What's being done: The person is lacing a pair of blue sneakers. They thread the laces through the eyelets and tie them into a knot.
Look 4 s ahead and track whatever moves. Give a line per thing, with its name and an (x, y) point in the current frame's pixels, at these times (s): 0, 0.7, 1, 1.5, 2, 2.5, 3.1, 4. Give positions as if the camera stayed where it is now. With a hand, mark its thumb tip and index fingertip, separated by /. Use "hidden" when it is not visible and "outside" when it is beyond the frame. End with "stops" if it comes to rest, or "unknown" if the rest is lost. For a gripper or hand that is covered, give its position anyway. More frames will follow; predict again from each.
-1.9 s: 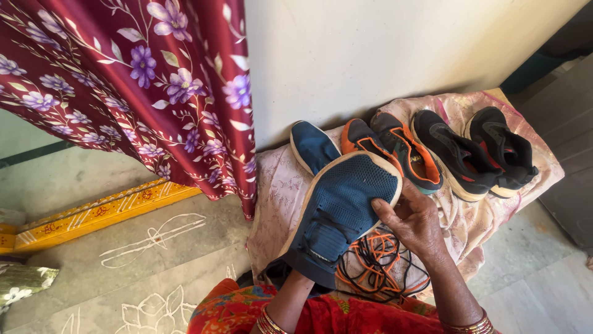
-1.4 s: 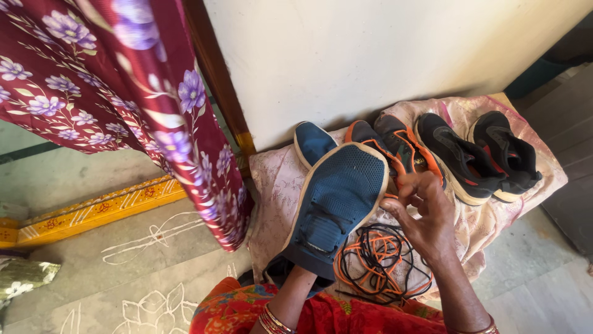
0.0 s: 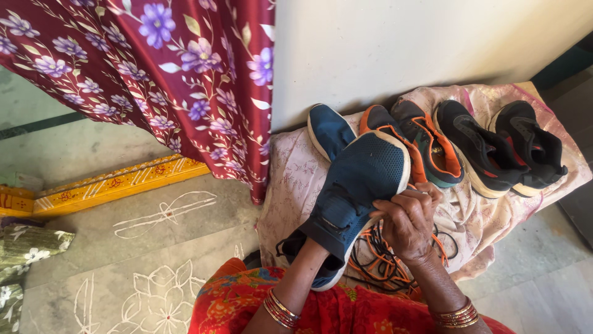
blue mesh sneaker: (345, 206) (342, 197) (351, 196) (351, 198) (352, 196) (355, 198) stops
left hand: (363, 206)/(363, 198) (366, 204)/(367, 193) (358, 210)/(358, 198) (357, 214)/(360, 199) (356, 215)/(360, 201) (360, 215)/(366, 200) (360, 216)/(366, 200) (361, 220)/(363, 200)
right hand: (376, 204)/(377, 204) (375, 205)/(389, 192) (389, 195)/(394, 169) (388, 197)/(399, 163) (390, 198)/(401, 162) (391, 197)/(406, 162) (390, 201)/(402, 163) (392, 204)/(401, 165)

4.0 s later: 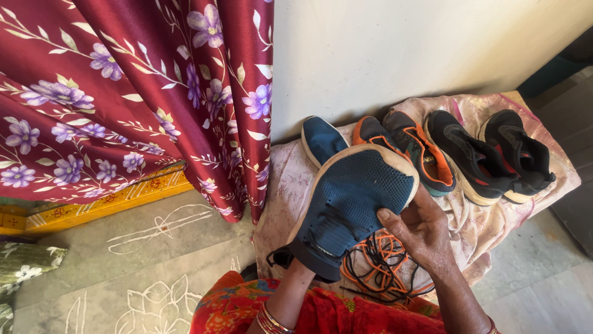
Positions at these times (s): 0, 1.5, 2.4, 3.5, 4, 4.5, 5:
blue mesh sneaker: (345, 212) (334, 206) (336, 206) (334, 205) (330, 209) (325, 214) (327, 217)
dark navy shoelace: (335, 221) (339, 215) (343, 211) (347, 207) (341, 199) (335, 203) (336, 205)
left hand: (355, 229)/(356, 209) (351, 224)/(347, 207) (344, 232)/(343, 216) (347, 228)/(343, 204) (337, 219)/(336, 203) (326, 232)/(331, 224) (300, 222)/(302, 223)
right hand: (382, 214)/(390, 175) (360, 230)/(363, 213) (364, 221)/(365, 208) (375, 210)/(377, 204) (366, 197)/(366, 196) (358, 199)/(361, 202) (360, 201)/(361, 202)

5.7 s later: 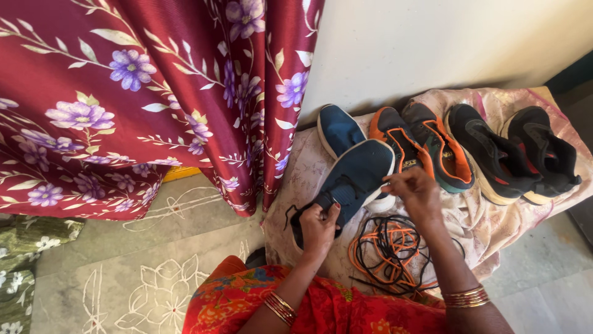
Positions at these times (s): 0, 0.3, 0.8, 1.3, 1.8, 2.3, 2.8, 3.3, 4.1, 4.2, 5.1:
blue mesh sneaker: (343, 192) (329, 193) (337, 196) (336, 197) (341, 194) (350, 194) (352, 202) (349, 210) (365, 196) (366, 199) (377, 188)
dark navy shoelace: (359, 188) (376, 185) (354, 189) (351, 192) (361, 194) (365, 204) (370, 212) (373, 222) (365, 207) (367, 211) (335, 187)
left hand: (337, 204)/(330, 219) (326, 199)/(321, 209) (337, 200)/(328, 213) (339, 199)/(338, 199) (341, 197)/(340, 196) (358, 219)/(357, 209) (372, 223)/(366, 214) (366, 229)/(373, 226) (348, 199)/(344, 184) (333, 192)/(331, 179) (321, 200)/(318, 185)
right hand: (395, 177)/(395, 179) (517, 163)/(521, 169) (384, 196)/(384, 185) (365, 201)/(370, 200) (395, 191)/(397, 194) (390, 185)/(413, 160) (384, 189)/(407, 173) (387, 189)/(403, 177) (368, 198)/(369, 181) (371, 200)/(371, 185) (363, 190)/(357, 178)

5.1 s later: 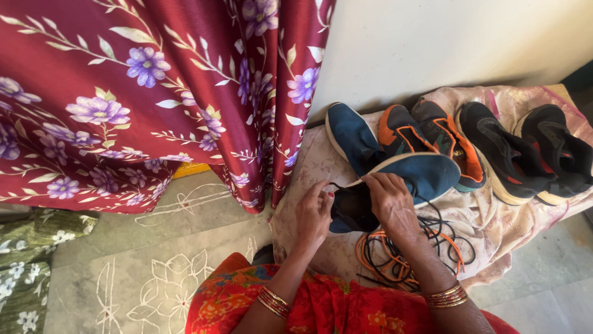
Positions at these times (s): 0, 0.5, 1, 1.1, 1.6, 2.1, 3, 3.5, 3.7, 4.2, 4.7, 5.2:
blue mesh sneaker: (387, 188) (383, 188) (381, 189) (381, 189) (382, 186) (381, 186) (364, 181) (361, 197) (367, 190) (361, 203) stops
dark navy shoelace: (345, 186) (337, 192) (314, 189) (314, 190) (386, 186) (384, 185) (382, 180) (374, 196) (383, 196) (371, 208) (383, 214) (385, 217)
left hand: (330, 199)/(327, 184) (321, 196)/(320, 198) (254, 187)/(263, 179) (251, 190)/(271, 176) (340, 206)/(343, 207) (350, 198)/(351, 185) (365, 199)/(364, 189) (376, 251)/(377, 243) (378, 247)/(368, 230) (333, 166)/(329, 157) (331, 170)/(332, 168) (326, 171)/(328, 171)
right hand: (373, 190)/(368, 178) (372, 191)/(365, 181) (373, 192)/(366, 185) (370, 191)/(365, 183) (356, 220)/(348, 207) (374, 214)/(367, 208) (364, 218)/(358, 214) (358, 213)/(355, 197) (364, 207)/(363, 194) (362, 225)/(362, 207) (364, 222)/(367, 205) (367, 217)/(370, 202)

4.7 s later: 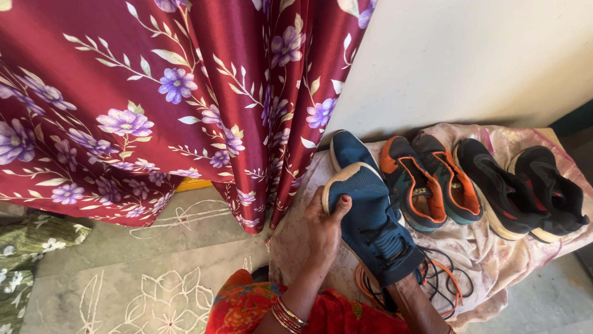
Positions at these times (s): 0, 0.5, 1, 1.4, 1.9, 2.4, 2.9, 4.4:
dark navy shoelace: (387, 241) (388, 244) hidden hidden hidden hidden hidden (404, 228)
left hand: (347, 197)/(347, 194) (342, 197)/(343, 196) (339, 195)/(341, 194) (347, 195)/(344, 192) (358, 195)/(349, 196) (362, 197)/(354, 196) (363, 200)/(353, 196) (372, 219)/(372, 221)

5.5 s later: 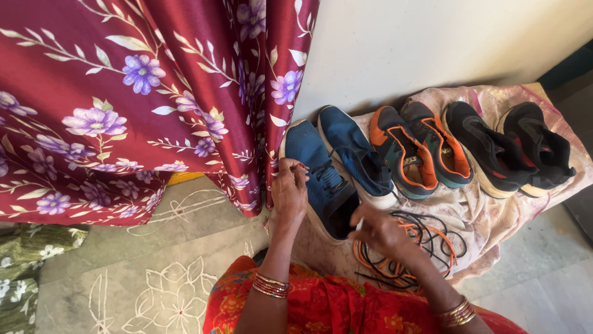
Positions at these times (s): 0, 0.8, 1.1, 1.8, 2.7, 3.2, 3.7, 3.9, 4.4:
blue mesh sneaker: (321, 181) (327, 205) (327, 211) stops
dark navy shoelace: (322, 178) (300, 170) (308, 178) (306, 177) (345, 195) (332, 182) (333, 193) (324, 182) (324, 183)
left hand: (300, 165)/(300, 167) (242, 121)/(246, 119) (260, 140)/(264, 138) (241, 146)/(247, 141) (431, 248)/(430, 242) (312, 187)/(314, 176) (327, 183)/(328, 176) (326, 185)/(323, 184) (326, 187)/(325, 185)
right hand: (351, 237)/(355, 224) (349, 256)/(349, 251) (353, 226)/(352, 222) (341, 166)/(335, 171) (330, 195)/(328, 188) (346, 168)/(342, 172) (316, 192)/(313, 188) (329, 178)/(322, 169) (322, 177)/(321, 172)

